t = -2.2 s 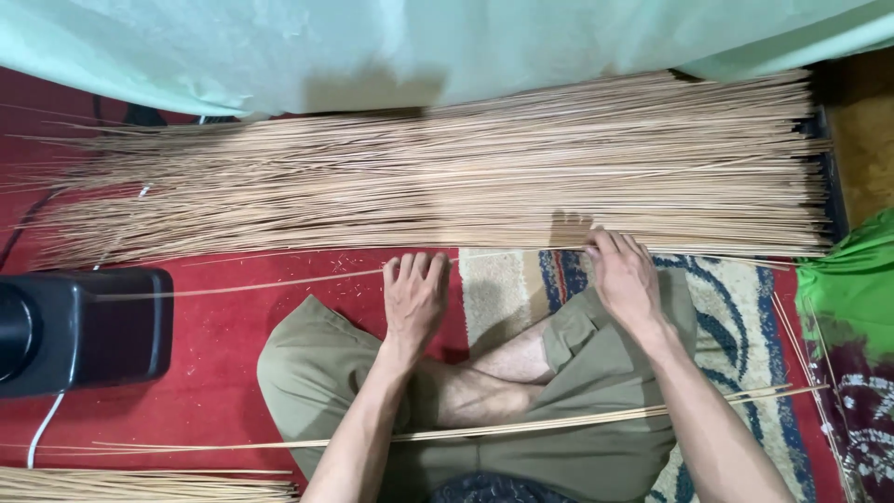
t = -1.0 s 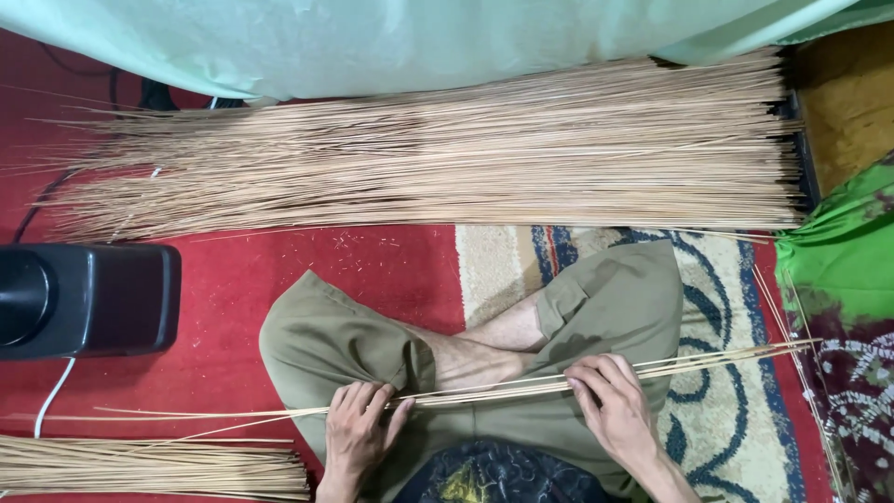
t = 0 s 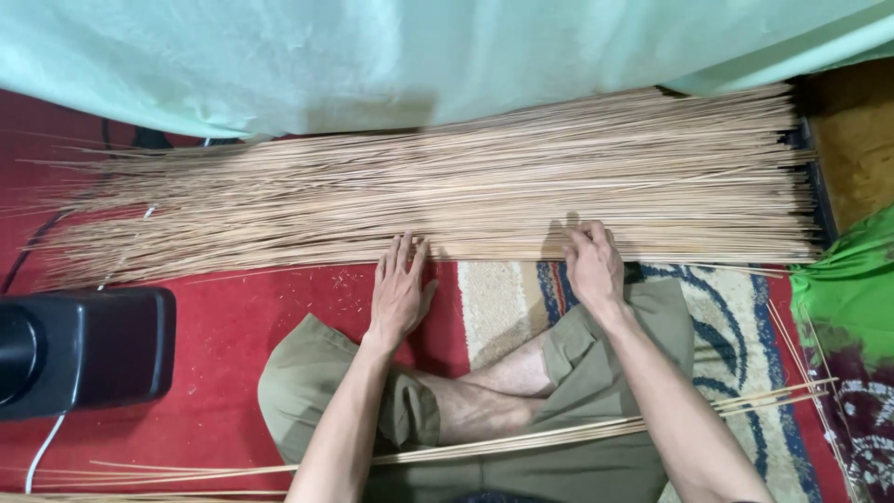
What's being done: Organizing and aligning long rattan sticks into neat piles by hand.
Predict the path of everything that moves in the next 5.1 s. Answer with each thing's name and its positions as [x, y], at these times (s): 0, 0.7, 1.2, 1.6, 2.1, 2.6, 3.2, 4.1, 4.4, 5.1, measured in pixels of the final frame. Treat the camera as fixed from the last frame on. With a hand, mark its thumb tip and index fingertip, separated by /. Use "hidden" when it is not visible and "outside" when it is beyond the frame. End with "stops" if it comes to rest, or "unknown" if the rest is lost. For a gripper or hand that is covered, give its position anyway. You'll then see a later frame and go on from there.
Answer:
single rattan stick: hidden [474, 262] [415, 361] [459, 426] [479, 446] [479, 443] [479, 443] [479, 443] hidden hidden
single rattan stick: hidden hidden hidden hidden hidden hidden hidden [387, 372] [451, 427] hidden
left hand: [435, 284]/[426, 244] [428, 263]/[424, 259] [398, 378]/[399, 359] [387, 454]/[384, 440] [417, 449]/[407, 447] [440, 296]/[438, 293] [426, 238]/[430, 229] [445, 367]/[449, 346] [426, 443]/[423, 433] [442, 442]/[431, 429]
right hand: [566, 250]/[566, 237] [576, 245]/[574, 243] [619, 317]/[612, 306] [600, 422]/[595, 410] [601, 440]/[603, 429] [571, 284]/[567, 278] [542, 226]/[544, 228] [607, 325]/[600, 314] [601, 407]/[590, 396] [575, 436]/[573, 420]

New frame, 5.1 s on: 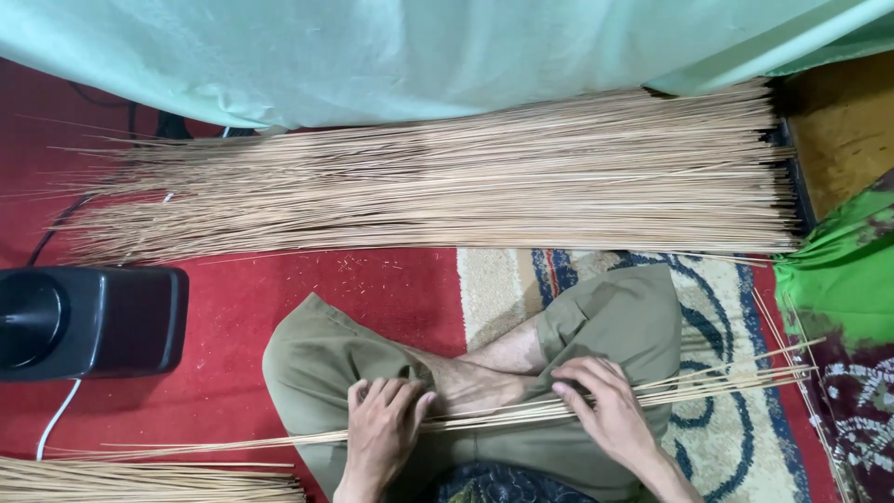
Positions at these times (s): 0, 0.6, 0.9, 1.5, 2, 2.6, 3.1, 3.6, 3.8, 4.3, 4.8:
single rattan stick: hidden hidden hidden [373, 233] [393, 332] [447, 392] [467, 413] [458, 383] stops
left hand: [432, 397]/[421, 385] [429, 227]/[431, 221] [431, 215]/[433, 210] [432, 233]/[435, 227] [414, 340]/[417, 326] [400, 408]/[401, 392] [347, 347]/[308, 325] [354, 315]/[324, 310] [372, 292]/[355, 278] [402, 303]/[390, 279] [422, 301]/[419, 275]
right hand: [557, 390]/[555, 377] [538, 226]/[541, 219] [539, 218]/[538, 215] [551, 219]/[545, 219] [574, 303]/[557, 289] [570, 380]/[558, 368] [560, 389]/[558, 387] [569, 281]/[575, 277] [557, 257]/[557, 250] [547, 278]/[547, 265] [543, 277]/[543, 267]

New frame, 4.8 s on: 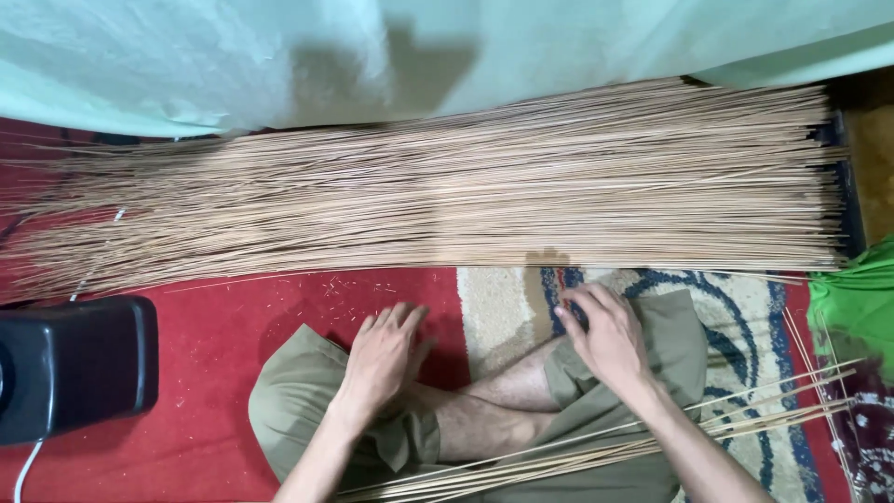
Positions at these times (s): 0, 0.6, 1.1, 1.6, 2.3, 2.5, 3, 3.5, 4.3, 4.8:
small bundle of rattan sticks: [503, 475] [503, 475] [503, 475] [503, 475] [503, 475] outside outside [502, 492] stops
single rattan stick: hidden hidden hidden hidden [479, 446] [491, 481] hidden hidden hidden hidden
left hand: [429, 342]/[425, 312] [442, 248]/[445, 243] [440, 246]/[445, 243] [443, 256]/[443, 253] [443, 470]/[441, 452] [459, 502]/[440, 480] outside outside/[428, 439] [433, 279]/[431, 264] [432, 268]/[432, 266]
right hand: [561, 313]/[561, 300] [528, 246]/[531, 242] [529, 242]/[526, 243] [534, 252]/[532, 250] [602, 425]/[594, 417] [597, 462]/[593, 455] outside/[585, 487] [569, 453]/[567, 422] [536, 268]/[535, 262] [532, 264]/[535, 263]

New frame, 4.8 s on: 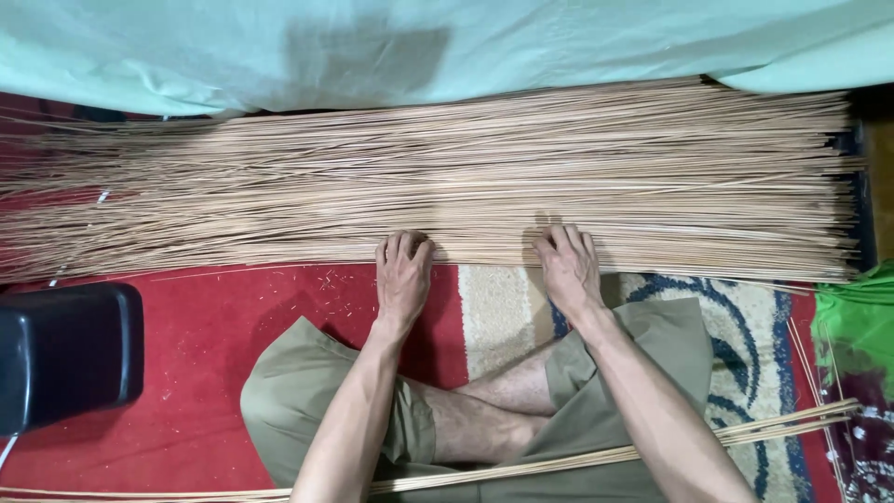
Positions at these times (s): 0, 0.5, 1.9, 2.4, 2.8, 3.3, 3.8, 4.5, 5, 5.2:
small bundle of rattan sticks: [496, 472] [496, 472] [496, 470] [493, 475] [493, 475] [493, 475] [493, 475] [493, 475] [501, 493] [503, 495]
single rattan stick: hidden hidden hidden hidden hidden hidden hidden [392, 406] [462, 476] hidden
left hand: [433, 251]/[432, 249] [432, 299]/[438, 294] [407, 486]/[408, 475] [435, 331]/[425, 314] [444, 284]/[425, 251] [435, 268]/[426, 245] [428, 264]/[427, 253] [424, 417]/[435, 397] outside/[433, 471] [437, 501]/[436, 484]
right hand: [533, 250]/[536, 249] [569, 283]/[565, 271] [603, 476]/[608, 460] [570, 312]/[566, 301] [559, 251]/[556, 248] [553, 252]/[555, 252] [557, 251]/[556, 251] [631, 361]/[614, 346] [603, 476]/[592, 463] [590, 490]/[584, 476]

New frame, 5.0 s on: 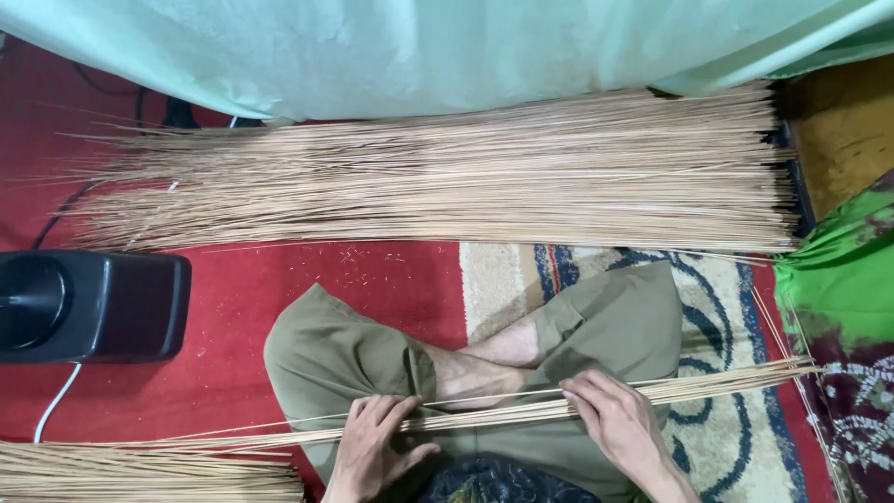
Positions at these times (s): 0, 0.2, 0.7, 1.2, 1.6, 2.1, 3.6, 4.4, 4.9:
left hand: [439, 448]/[421, 397] [424, 426]/[423, 410] [451, 354]/[436, 318] [422, 236]/[412, 213] [399, 217]/[400, 197] [397, 224]/[402, 217] [428, 439]/[413, 404] [435, 278]/[429, 254] [425, 240]/[423, 233]
right hand: [574, 399]/[564, 388] [561, 410]/[557, 400] [552, 341]/[549, 328] [534, 219]/[532, 216] [535, 203]/[538, 204] [546, 220]/[545, 219] [583, 416]/[576, 402] [550, 254]/[547, 247] [543, 235]/[546, 234]

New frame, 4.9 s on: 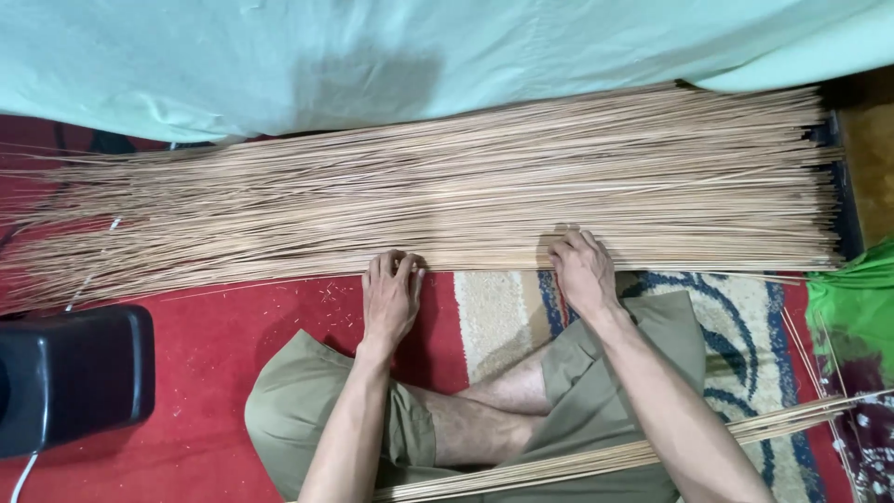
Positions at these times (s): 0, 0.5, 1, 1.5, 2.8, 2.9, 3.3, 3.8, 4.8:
single rattan stick: hidden [443, 267] [397, 358] [479, 446] hidden hidden hidden hidden hidden
left hand: [422, 271]/[419, 262] [423, 271]/[423, 268] [408, 367]/[413, 352] [399, 477]/[398, 460] [437, 351]/[434, 336] [430, 331]/[430, 311] [416, 289]/[419, 263] [416, 274]/[417, 256] [418, 279]/[419, 275]
right hand: [551, 258]/[553, 256] [556, 258]/[554, 258] [602, 319]/[591, 305] [616, 420]/[607, 404] [567, 340]/[560, 334] [559, 310]/[555, 304] [551, 263]/[547, 254] [548, 254]/[546, 254] [558, 263]/[557, 258]

